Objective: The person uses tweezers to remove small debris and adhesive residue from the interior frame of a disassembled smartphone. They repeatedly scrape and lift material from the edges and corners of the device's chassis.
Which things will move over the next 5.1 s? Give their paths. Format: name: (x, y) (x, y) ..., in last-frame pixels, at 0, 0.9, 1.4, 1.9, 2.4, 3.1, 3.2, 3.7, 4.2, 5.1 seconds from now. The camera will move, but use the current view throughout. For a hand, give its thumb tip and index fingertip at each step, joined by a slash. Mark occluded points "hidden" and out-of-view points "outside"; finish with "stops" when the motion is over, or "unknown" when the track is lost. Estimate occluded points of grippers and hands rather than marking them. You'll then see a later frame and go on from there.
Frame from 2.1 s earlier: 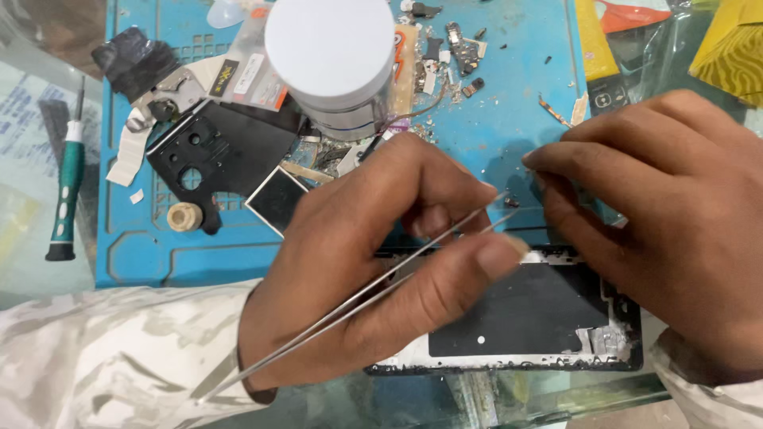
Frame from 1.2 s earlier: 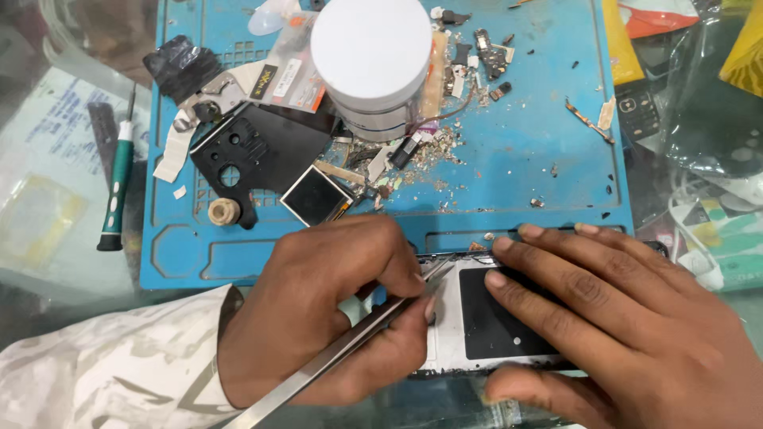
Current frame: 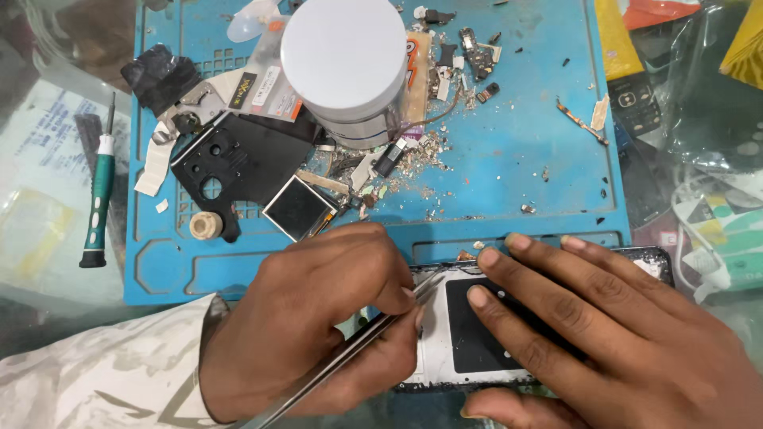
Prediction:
metal tweezers: (341, 357) (365, 364) (352, 343) (392, 320) (391, 324) (349, 294) (320, 289) (341, 390) (334, 374) (329, 370)
left hand: (406, 330)/(384, 316) (430, 315)/(405, 310) (416, 304)/(392, 301) (467, 280)/(455, 256) (478, 300)/(473, 248) (460, 286)/(440, 215) (431, 259)/(423, 199) (415, 365)/(398, 346) (405, 341)/(392, 314) (409, 342)/(388, 317)
right hand: (475, 410)/(481, 299) (472, 406)/(484, 298) (474, 408)/(483, 303) (468, 404)/(484, 299) (485, 418)/(484, 300) (538, 245)/(534, 205) (521, 315)/(513, 238) (527, 403)/(520, 291) (482, 415)/(500, 271) (476, 403)/(500, 276)

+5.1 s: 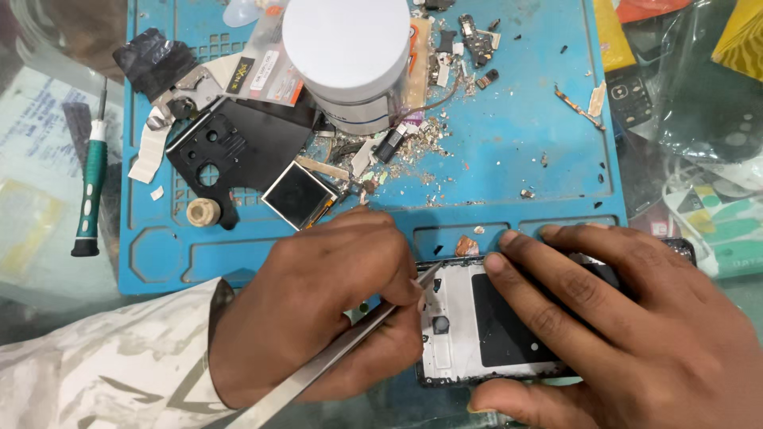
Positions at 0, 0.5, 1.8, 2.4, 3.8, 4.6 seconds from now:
metal tweezers: (330, 355) (337, 353) (346, 373) (357, 363) (372, 369) (371, 394)
left hand: (411, 328)/(391, 302) (423, 315)/(408, 300) (436, 374)/(409, 342) (428, 330)/(411, 315) (420, 336)/(407, 314) (458, 396)/(445, 378)
right hand: (477, 390)/(502, 262) (477, 390)/(499, 261) (497, 326)/(511, 265) (592, 230)/(600, 189) (496, 379)/(507, 285) (513, 366)/(494, 315)

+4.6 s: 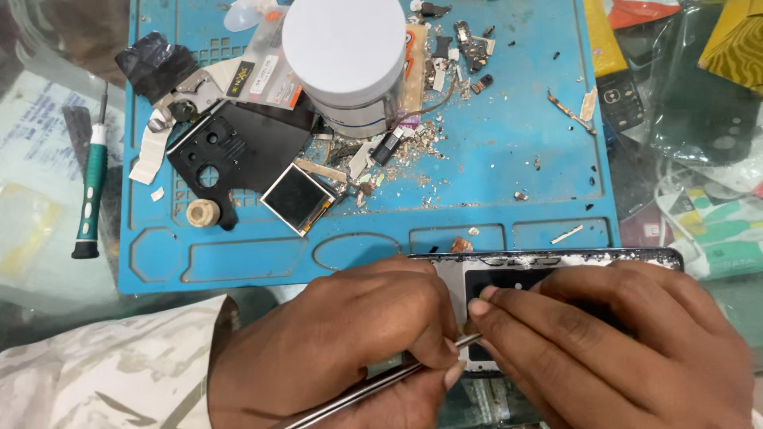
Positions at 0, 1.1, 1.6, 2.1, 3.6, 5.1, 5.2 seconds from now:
metal tweezers: (364, 389) (349, 353) (351, 349) (367, 351) (305, 368) (311, 315) (316, 315)
left hand: (450, 389)/(437, 373) (424, 314)/(429, 293) (435, 314)/(435, 298) (433, 317)/(427, 294) (436, 342)/(416, 316) (425, 293)/(405, 285) (431, 293)/(405, 286)
right hand: (505, 362)/(487, 312) (492, 362)/(511, 263) (488, 366)/(504, 273) (489, 364)/(500, 267) (598, 261)/(593, 219) unknown

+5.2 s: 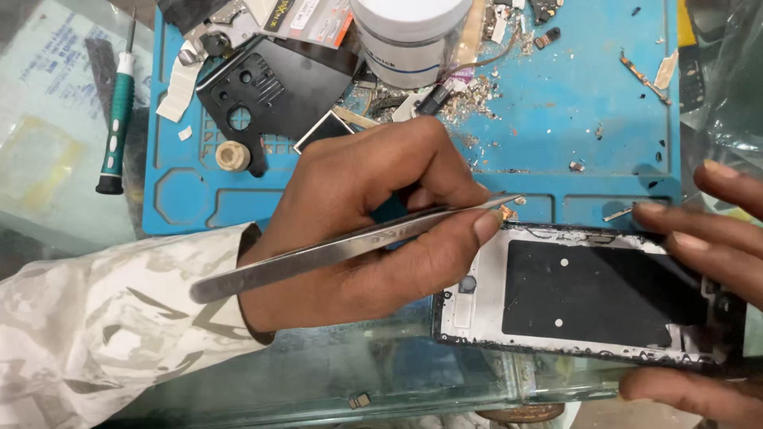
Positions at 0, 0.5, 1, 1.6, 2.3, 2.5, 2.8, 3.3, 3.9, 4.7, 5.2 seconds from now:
metal tweezers: (358, 243) (348, 242) (344, 276) (401, 370) (371, 348) (371, 348) (385, 344) (555, 399) (544, 382) stops
left hand: (486, 229)/(454, 222) (480, 223)/(451, 216) (482, 244)/(452, 235) (486, 378)/(485, 353) (455, 377)/(438, 350) (458, 378)/(440, 353) (469, 374)/(461, 339) (598, 399)/(589, 370) (585, 387)/(578, 360) (609, 386)/(588, 354) (613, 388)/(595, 361)
right hand: (636, 397)/(673, 236) (629, 391)/(673, 228) (635, 370)/(653, 237) (633, 364)/(643, 238) (641, 374)/(638, 263) (643, 373)/(635, 263) (678, 352)/(687, 261) (681, 350)/(643, 252) (675, 348)/(655, 239) (680, 345)/(661, 229) (678, 343)/(662, 227)

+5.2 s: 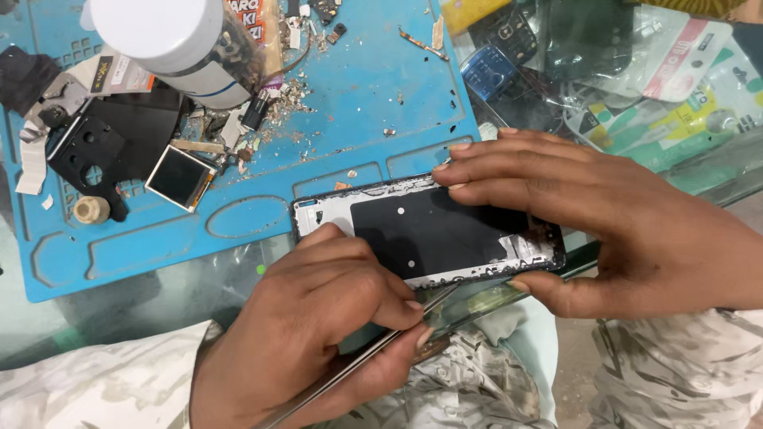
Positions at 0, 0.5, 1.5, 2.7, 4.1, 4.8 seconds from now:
right hand: (522, 286)/(452, 191) (520, 286)/(453, 192) (520, 288)/(454, 197) (520, 293)/(454, 196) (501, 296)/(494, 243) (499, 292)/(495, 240)

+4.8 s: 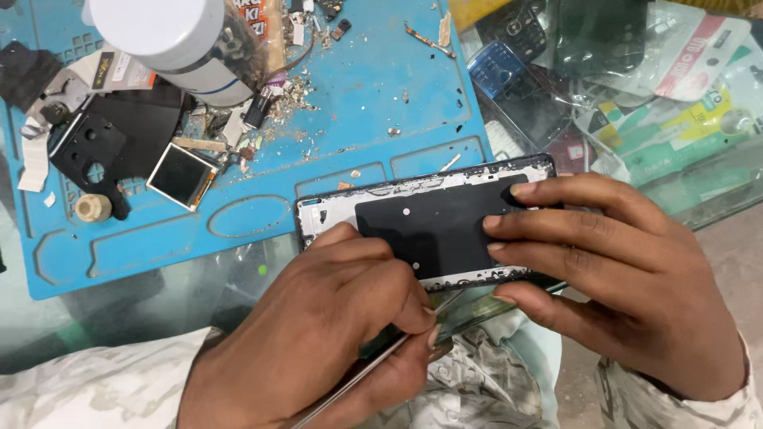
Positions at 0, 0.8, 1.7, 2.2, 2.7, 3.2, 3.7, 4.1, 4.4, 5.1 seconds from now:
metal tweezers: (367, 369) (357, 364) (365, 226) (353, 199) (325, 207) (358, 270) (367, 266) (376, 268) (369, 255) (384, 256)
left hand: (420, 362)/(403, 340) (414, 357)/(401, 332) (428, 202)/(409, 172) (426, 187)/(407, 157) (412, 190)/(386, 167) (402, 266)/(382, 236) (400, 249)/(392, 227) (410, 257)/(394, 234) (403, 267)/(393, 232) (411, 263)/(405, 231)
right hand: (503, 299)/(499, 245) (504, 299)/(503, 247) (562, 295)/(611, 168) (540, 198)/(534, 128) (481, 138)/(470, 106) (495, 105)/(470, 65) (515, 300)/(509, 160) (512, 316)/(506, 170) (508, 315)/(506, 172) (492, 310)/(505, 166)

